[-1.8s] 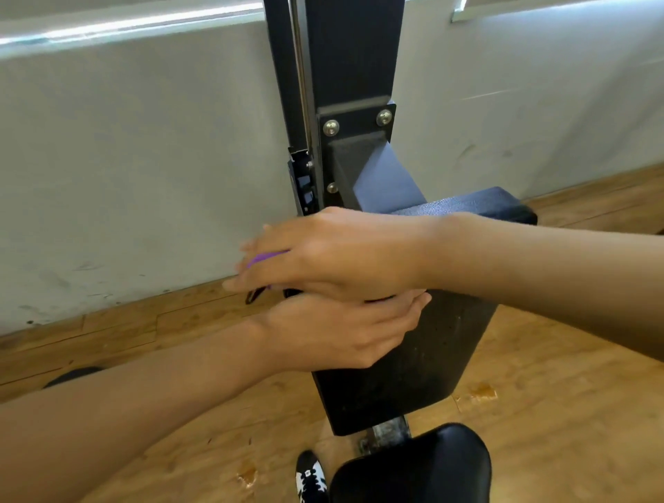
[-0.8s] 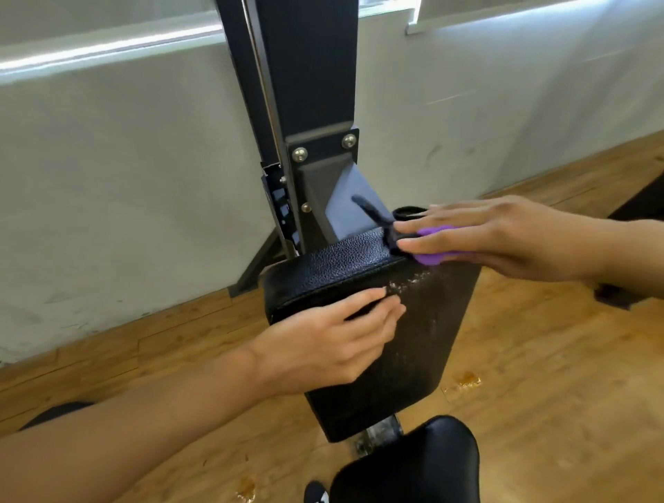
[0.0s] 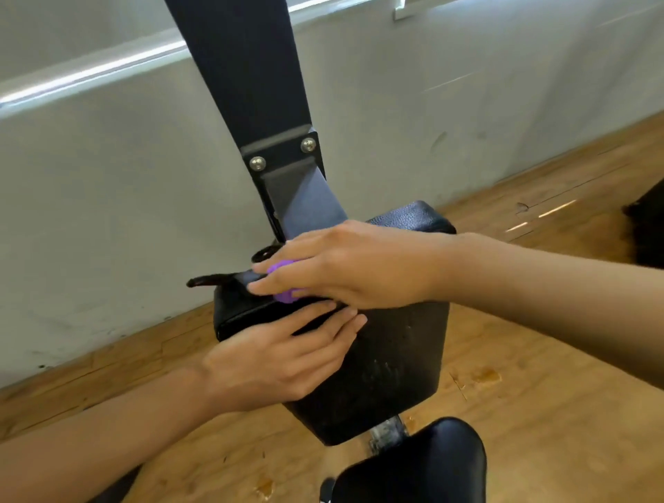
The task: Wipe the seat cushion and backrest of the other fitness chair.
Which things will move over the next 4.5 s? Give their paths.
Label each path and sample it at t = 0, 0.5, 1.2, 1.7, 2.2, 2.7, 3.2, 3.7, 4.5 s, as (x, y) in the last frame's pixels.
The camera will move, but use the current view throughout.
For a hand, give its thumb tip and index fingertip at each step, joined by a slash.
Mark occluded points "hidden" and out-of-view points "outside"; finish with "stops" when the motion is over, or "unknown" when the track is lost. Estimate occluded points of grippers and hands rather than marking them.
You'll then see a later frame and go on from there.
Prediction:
purple cleaning cloth with black trim: (278, 278) (355, 237) (382, 219) (408, 218) (453, 227) (451, 219) (462, 263) (465, 231) (453, 235)
left hand: (309, 342)/(346, 317) (316, 344)/(349, 319) (318, 347)/(348, 317) (334, 368)/(361, 315) (435, 269)/(434, 194) (440, 271)/(427, 192) (456, 269)/(427, 192) (470, 251)/(441, 194) (463, 239)/(437, 193)
right hand: (295, 284)/(255, 275) (357, 257)/(317, 247) (357, 248)/(318, 232) (407, 229)/(389, 214) (462, 230)/(443, 212) (458, 237)/(444, 213) (452, 279)/(458, 247) (452, 226)/(446, 189) (460, 230)/(439, 208)

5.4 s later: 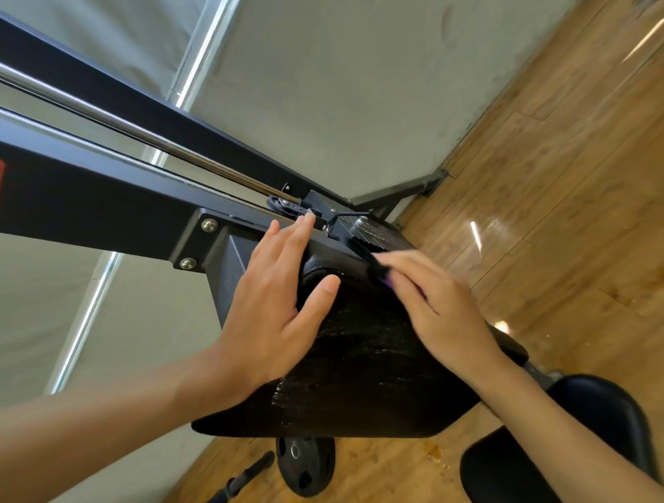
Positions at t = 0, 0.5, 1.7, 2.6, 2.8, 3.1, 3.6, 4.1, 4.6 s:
purple cleaning cloth with black trim: (386, 274) (383, 271) (438, 290) (451, 298) (367, 255) (429, 284) (408, 268) (398, 274) (403, 270)
left hand: (333, 268)/(313, 213) (340, 265)/(312, 216) (335, 270)/(307, 204) (340, 278)/(310, 202) (340, 275)/(313, 208) (339, 277)/(311, 202) (338, 275)/(313, 211) (335, 276)/(311, 214) (341, 282)/(316, 210)
right hand: (394, 273)/(373, 256) (357, 253)/(338, 235) (419, 278)/(398, 279) (435, 289)/(408, 279) (350, 248)/(320, 231) (418, 277)/(389, 266) (393, 263)/(367, 249) (384, 270)/(359, 248) (403, 266)/(387, 247)

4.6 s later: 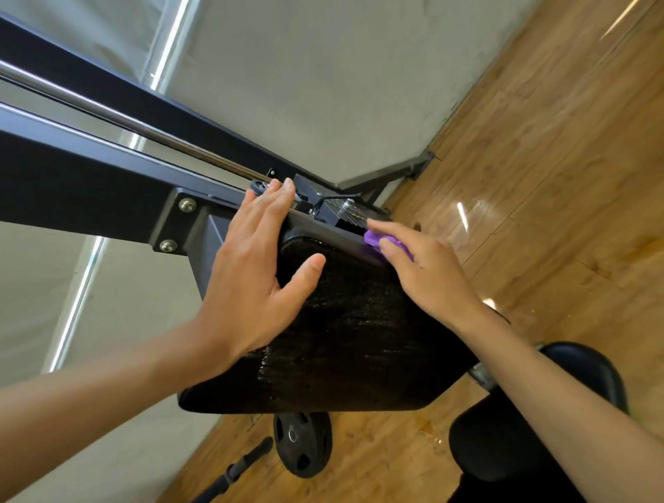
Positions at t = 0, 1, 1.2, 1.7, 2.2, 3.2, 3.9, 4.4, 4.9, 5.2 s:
purple cleaning cloth with black trim: (385, 243) (461, 281) (444, 275) (442, 271) (486, 292) (488, 293) (471, 287) (504, 300) (494, 299) (434, 269)
left hand: (320, 250)/(294, 181) (393, 271)/(367, 203) (394, 272)/(367, 203) (396, 275)/(361, 207) (384, 275)/(342, 222) (384, 277)/(339, 234) (386, 278)/(337, 239) (385, 278)/(334, 237) (394, 283)/(338, 241) (391, 283)/(336, 243)
right hand: (384, 239)/(369, 220) (459, 280)/(443, 268) (427, 266)/(416, 261) (432, 271)/(422, 261) (467, 288)/(462, 285) (479, 298)/(467, 288) (464, 282)/(458, 260) (492, 299)/(483, 295) (483, 296)/(467, 288) (426, 266)/(411, 255)

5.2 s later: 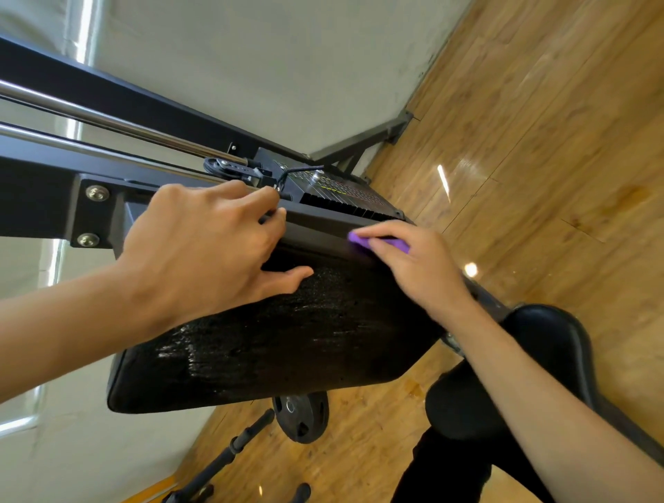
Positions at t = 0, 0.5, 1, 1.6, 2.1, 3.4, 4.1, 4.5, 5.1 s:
purple cleaning cloth with black trim: (382, 244) (450, 265) (453, 267) (356, 238) (373, 238) (389, 265) (390, 249) (456, 275) (375, 255)
left hand: (313, 267)/(261, 225) (318, 269)/(266, 226) (318, 265)/(262, 225) (326, 268)/(270, 230) (238, 238)/(213, 155) (235, 247)/(229, 187) (237, 248)/(225, 187) (235, 247)/(231, 197) (238, 246)/(220, 180)
right hand: (373, 241)/(356, 230) (442, 264)/(426, 260) (443, 260)/(430, 258) (351, 232)/(335, 217) (356, 233)/(336, 224) (382, 248)/(365, 239) (385, 243)/(366, 234) (446, 270)/(427, 262) (368, 236)/(342, 235)

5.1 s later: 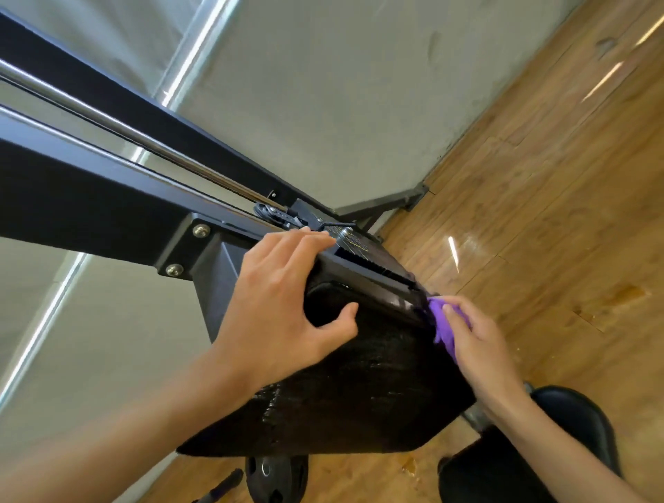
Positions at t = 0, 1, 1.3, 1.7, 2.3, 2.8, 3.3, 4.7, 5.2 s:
purple cleaning cloth with black trim: (447, 323) (262, 275) (229, 337) (234, 331) (216, 367) (167, 413) (162, 426) (225, 449) (237, 459)
left hand: (355, 304)/(335, 242) (209, 441)/(197, 361) (184, 468)/(188, 358) (205, 463)/(178, 364) (215, 447)/(186, 364) (139, 454)/(146, 380) (178, 423)/(144, 433) (186, 452)/(228, 403) (219, 441)/(219, 412)
right hand: (439, 304)/(418, 300) (259, 299)/(230, 256) (220, 347)/(203, 325) (230, 328)/(213, 325) (222, 367)/(204, 365) (188, 435)/(140, 386) (234, 370)/(169, 324) (200, 437)/(168, 407) (201, 428)/(174, 388)

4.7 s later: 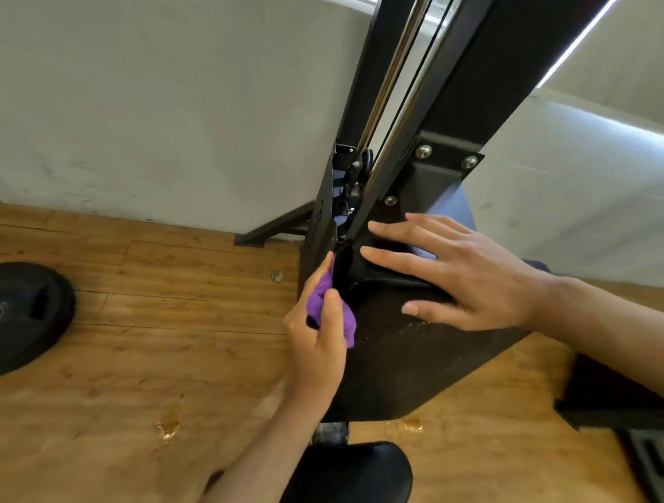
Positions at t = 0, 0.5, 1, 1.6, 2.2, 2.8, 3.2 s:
purple cleaning cloth with black trim: (330, 309) (320, 324) (326, 337) (342, 287) (329, 307) (331, 284) (320, 317)
left hand: (332, 283)/(333, 274) (319, 296)/(324, 273) (326, 314)/(321, 283) (335, 267)/(336, 244) (328, 284)/(339, 272) (338, 262)/(350, 254) (319, 297)/(332, 294)
right hand: (398, 294)/(364, 237) (393, 287)/(370, 229) (393, 289)/(373, 230) (393, 286)/(377, 228) (399, 283)/(378, 226) (364, 277)/(344, 224) (367, 277)/(361, 215)

